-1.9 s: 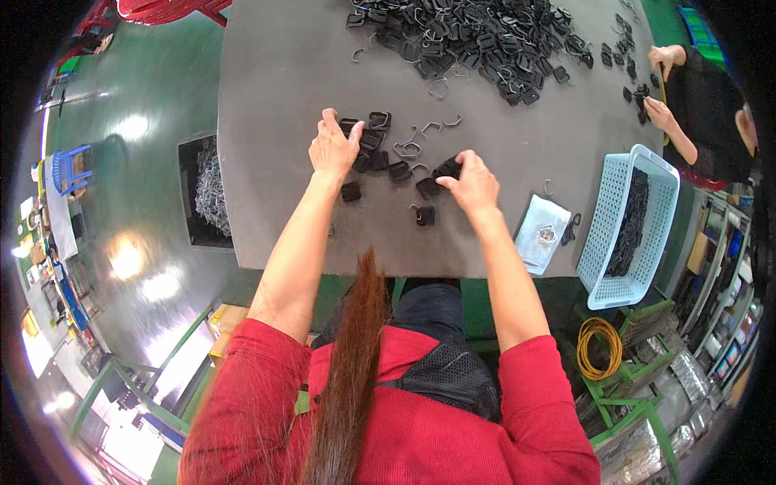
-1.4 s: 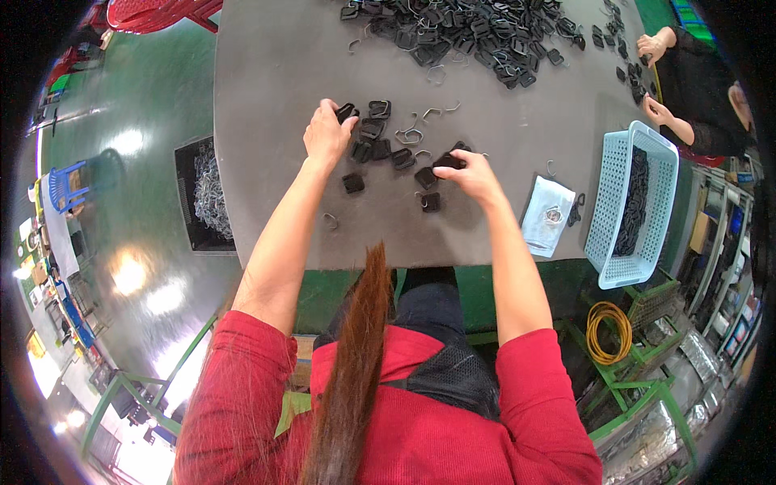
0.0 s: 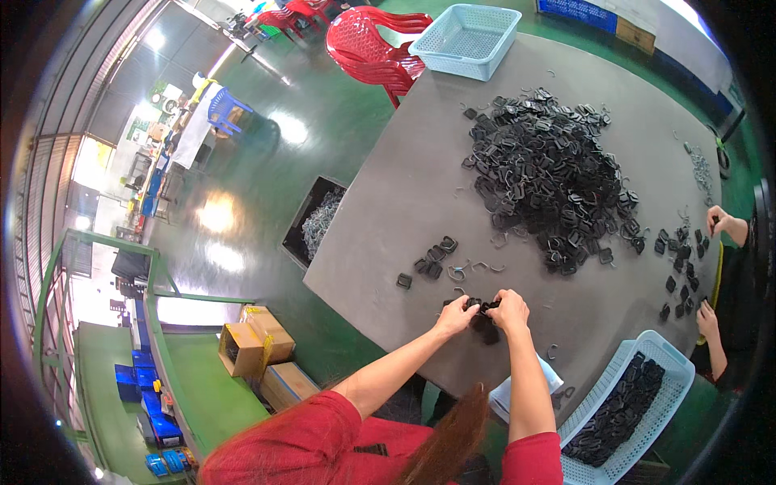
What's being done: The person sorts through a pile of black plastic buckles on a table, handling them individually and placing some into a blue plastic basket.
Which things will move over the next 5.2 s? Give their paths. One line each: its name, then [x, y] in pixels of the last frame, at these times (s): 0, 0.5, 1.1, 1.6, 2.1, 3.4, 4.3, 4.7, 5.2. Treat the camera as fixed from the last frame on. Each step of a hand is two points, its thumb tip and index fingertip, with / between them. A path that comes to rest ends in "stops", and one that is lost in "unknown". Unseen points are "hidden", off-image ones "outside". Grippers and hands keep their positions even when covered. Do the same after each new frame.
stack of black buckles: [490, 307] [633, 407] hidden hidden hidden hidden hidden hidden hidden
black plastic buckle: [472, 304] [623, 375] hidden hidden hidden hidden hidden hidden hidden
stack of black buckles: hidden [489, 331] [490, 328] [485, 324] [480, 321] [446, 253] [456, 285] [438, 269] [436, 269]
black plastic buckle: hidden hidden hidden hidden hidden hidden [448, 248] [378, 247] [380, 224]
left hand: [478, 305]/[474, 305] [618, 379]/[615, 370] [462, 310]/[459, 294] [459, 317]/[458, 316] [460, 320]/[458, 308] [419, 256]/[417, 250] [446, 247]/[438, 239] [385, 234]/[393, 241] [384, 249]/[381, 248]
right hand: [493, 310]/[500, 300] [630, 394]/[631, 394] [500, 337]/[514, 326] [514, 340]/[513, 339] [481, 319]/[489, 317] [447, 258]/[463, 258] [479, 272]/[477, 274] [455, 258]/[471, 259] [441, 282]/[455, 275]

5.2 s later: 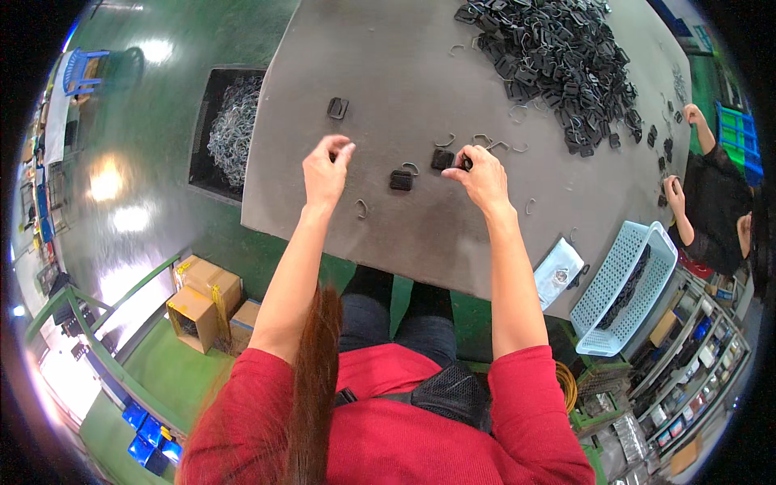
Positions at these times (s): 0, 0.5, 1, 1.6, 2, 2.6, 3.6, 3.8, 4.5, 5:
black plastic buckle: [400, 181] [400, 181] [401, 180] [427, 190] hidden hidden hidden hidden hidden hidden
stack of black buckles: [450, 160] [443, 164] [422, 179] [568, 253] [626, 291] hidden hidden hidden hidden hidden
black plastic buckle: [337, 108] [350, 124] [383, 217] [405, 219] [632, 279] hidden hidden hidden hidden hidden
bunch of metal hooks: [485, 143] [485, 143] [485, 143] [485, 143] [485, 143] [485, 143] [321, 132] hidden hidden hidden
left hand: [354, 144]/[345, 141] [358, 132]/[347, 118] [388, 212]/[387, 197] [419, 210]/[421, 196] [627, 282]/[629, 274] [550, 211]/[570, 202] [382, 124]/[383, 94] [278, 106]/[267, 84] [255, 120]/[242, 102] [509, 56]/[497, 46]
right hand: [447, 172]/[462, 161] [437, 170]/[452, 155] [418, 187]/[428, 164] [427, 202]/[439, 187] [619, 286]/[621, 286] [635, 285]/[649, 280] [604, 271]/[612, 258] [585, 273]/[592, 261] [561, 214]/[568, 201] [591, 112]/[596, 115]

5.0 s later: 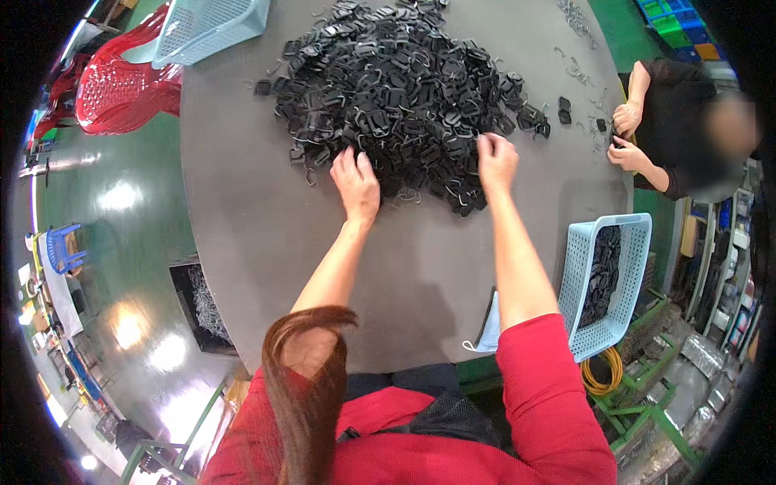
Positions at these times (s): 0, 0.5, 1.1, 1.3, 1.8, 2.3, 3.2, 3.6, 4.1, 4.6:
handful of black buckles with hooks: [418, 170] [402, 218] [406, 265] stops
black plastic buckle: hidden hidden [363, 206] [363, 206] [363, 206] [351, 203] [331, 199] [318, 226] hidden hidden
black plastic buckle: hidden hidden [412, 225] [412, 225] [419, 218] [355, 218] [368, 209] hidden hidden hidden
black plastic buckle: hidden [466, 210] [466, 210] [466, 210] [466, 210] [467, 209] [467, 206] [479, 231] [430, 205] [413, 230]
left hand: [361, 158]/[349, 150] [390, 214]/[389, 203] [340, 231]/[337, 214] [397, 218]/[396, 199] [415, 215]/[420, 206] [350, 208]/[362, 200] [374, 211]/[353, 198] [321, 204]/[338, 195] [343, 207]/[324, 202] [312, 214]/[318, 227]
right hand: [481, 140]/[491, 137] [399, 237]/[413, 204] [468, 257]/[476, 246] [478, 242]/[486, 240] [448, 185]/[458, 176] [434, 204]/[449, 196] [477, 215]/[481, 216] [475, 211]/[474, 203] [422, 208]/[423, 201] [395, 218]/[398, 218]

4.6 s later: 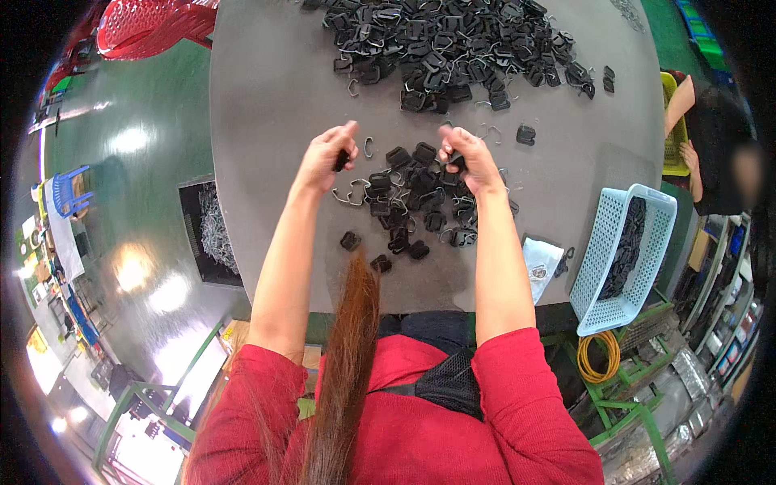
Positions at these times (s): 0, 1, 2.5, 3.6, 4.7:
black plastic buckle: [525, 135] [525, 135] [524, 133] [514, 170] hidden
left hand: [349, 124]/[352, 140] [388, 168]/[382, 170] [474, 169]/[465, 149] [384, 144]/[389, 153] [319, 179]/[327, 187]
right hand: [437, 139]/[439, 142] [413, 179]/[428, 151] [519, 131]/[538, 120] [507, 162]/[501, 158] [417, 172]/[423, 157]

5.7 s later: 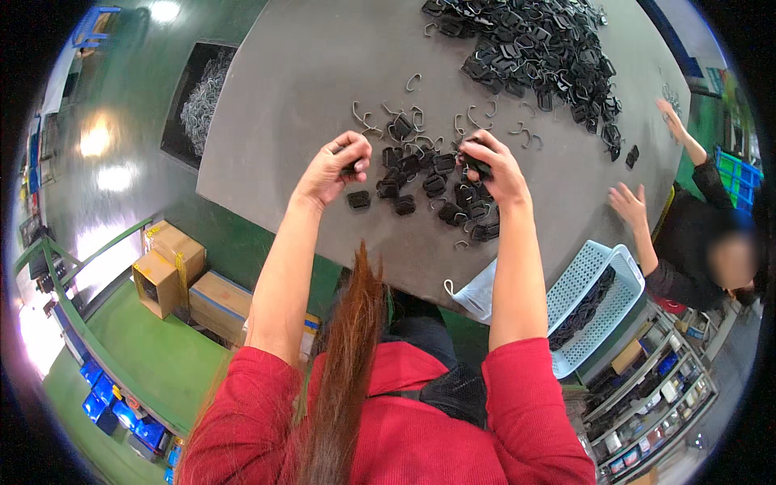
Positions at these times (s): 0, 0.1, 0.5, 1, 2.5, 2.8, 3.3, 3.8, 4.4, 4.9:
stack of black buckles: hidden hidden hidden hidden [395, 123] [403, 127] [407, 136] [375, 147] [421, 161] [405, 198]
stack of black buckles: hidden hidden hidden hidden hidden [480, 150] [503, 181] [495, 185] [495, 199] [429, 182]
left hand: [363, 141]/[363, 148] [387, 169]/[373, 167] [401, 191]/[387, 177] [335, 196]/[325, 201] [403, 129]/[383, 112] [402, 129]/[393, 117] [402, 128]/[405, 121] [385, 120]/[391, 131] [421, 159]/[415, 157] [411, 184]/[403, 172]
right hand: [467, 145]/[469, 144] [481, 154]/[482, 151] [415, 169]/[421, 153] [392, 168]/[392, 156] [459, 152]/[478, 140] [480, 145]/[482, 141] [501, 157]/[498, 160] [491, 170]/[490, 173] [484, 183]/[483, 177] [427, 192]/[443, 179]

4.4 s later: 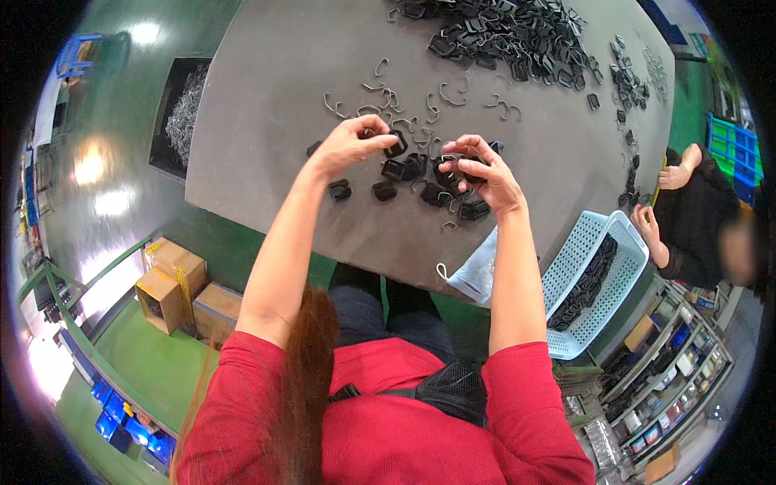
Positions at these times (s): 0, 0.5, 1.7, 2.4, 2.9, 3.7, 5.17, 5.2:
black plastic buckle: [314, 149] [314, 149] [314, 149] [314, 149] [314, 149] [306, 181] hidden hidden
black plastic buckle: [339, 189] [339, 189] [339, 189] [339, 189] [339, 189] [339, 189] [410, 200] [410, 200]
stack of black buckles: [393, 143] [384, 183] hidden hidden hidden hidden hidden hidden
stack of black buckles: [473, 171] [407, 165] [524, 247] hidden hidden hidden hidden hidden
black plastic buckle: hidden [486, 149] [486, 149] [486, 149] [483, 148] [462, 139] [498, 156] [507, 160]
left hand: [392, 140]/[387, 140] [389, 169]/[379, 158] [508, 249]/[514, 234] [465, 171]/[467, 150] [417, 110]/[416, 110] [312, 166]/[309, 161] [421, 182]/[425, 181] [431, 183]/[434, 182]
right hand: [458, 156]/[458, 151] [406, 176]/[421, 161] [530, 252]/[530, 238] [491, 189]/[508, 176] [496, 155]/[501, 161] [459, 147]/[466, 144] [503, 153]/[505, 157] [511, 159]/[511, 163]

